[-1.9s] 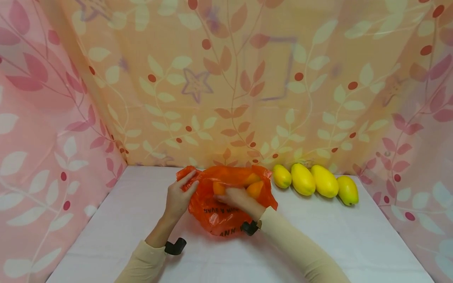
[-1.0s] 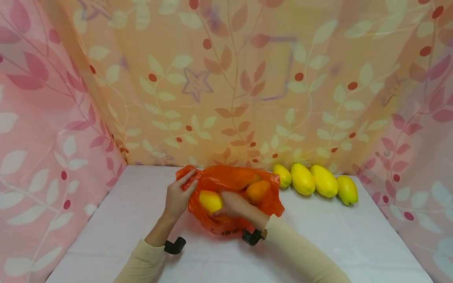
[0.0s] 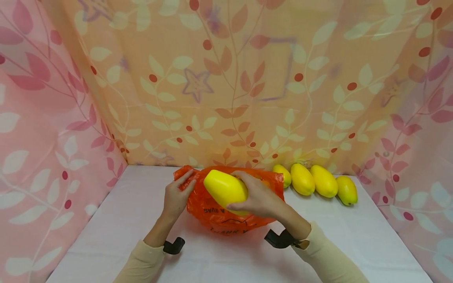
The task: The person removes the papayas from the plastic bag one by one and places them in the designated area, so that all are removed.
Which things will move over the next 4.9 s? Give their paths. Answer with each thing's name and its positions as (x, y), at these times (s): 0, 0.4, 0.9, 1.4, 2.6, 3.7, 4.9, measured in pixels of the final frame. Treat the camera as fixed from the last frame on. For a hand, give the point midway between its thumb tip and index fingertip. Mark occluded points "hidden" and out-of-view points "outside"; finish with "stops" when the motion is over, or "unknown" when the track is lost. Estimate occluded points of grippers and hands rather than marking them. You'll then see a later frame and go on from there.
large yellow papaya: (227, 191) (235, 180) (256, 159) (285, 150) (302, 181) (296, 203) (296, 204)
right hand: (227, 192) (235, 179) (257, 159) (288, 149) (305, 178) (298, 199) (299, 198)

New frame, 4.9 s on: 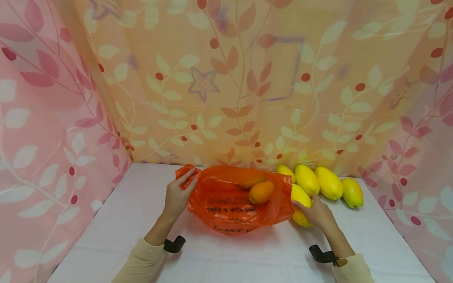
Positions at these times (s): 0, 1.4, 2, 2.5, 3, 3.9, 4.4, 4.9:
small yellow-green papaya: (261, 193) (261, 193) (261, 193) (261, 193) (261, 193) (258, 193) (253, 198) (251, 198)
right hand: (303, 199) (298, 171) (267, 185) (240, 201) (244, 201) (264, 188) (250, 186) unknown

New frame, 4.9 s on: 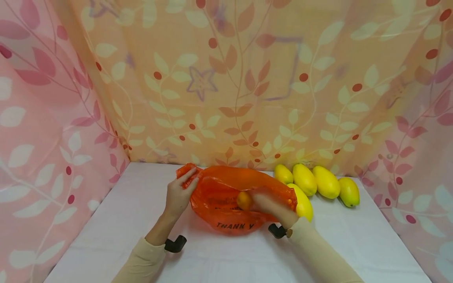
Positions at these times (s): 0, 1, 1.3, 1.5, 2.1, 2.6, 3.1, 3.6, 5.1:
small yellow-green papaya: (249, 197) (244, 199) (247, 199) (247, 198) (251, 194) (257, 188) (269, 181) (289, 172) (327, 191)

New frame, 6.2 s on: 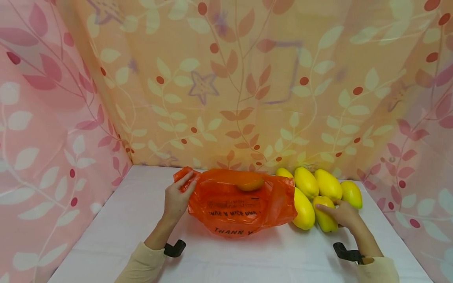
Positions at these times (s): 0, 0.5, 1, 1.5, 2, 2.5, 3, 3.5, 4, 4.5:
right hand: (326, 205) (325, 205) (330, 206) (332, 200) (327, 186) (321, 178) (298, 175) (264, 185) (239, 203) (234, 202)

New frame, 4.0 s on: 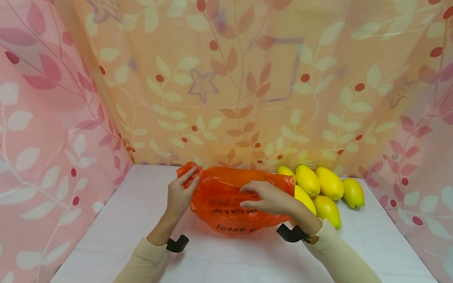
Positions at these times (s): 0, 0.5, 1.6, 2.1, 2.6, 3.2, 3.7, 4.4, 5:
medium yellow-green papaya: (250, 181) (250, 181) (246, 180) (245, 187) (243, 189) (239, 193) (243, 191) (247, 184) (257, 176)
right hand: (240, 201) (235, 201) (244, 187) (244, 189) unknown

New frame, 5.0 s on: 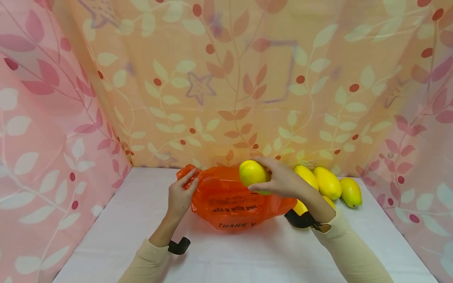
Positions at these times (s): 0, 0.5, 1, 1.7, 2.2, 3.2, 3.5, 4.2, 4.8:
medium yellow-green papaya: (255, 176) (272, 168) (297, 163) (331, 173) (343, 185) (352, 209) (350, 213) stops
right hand: (247, 174) (266, 164) (294, 156) (331, 164) (342, 177) (354, 200) (352, 204) stops

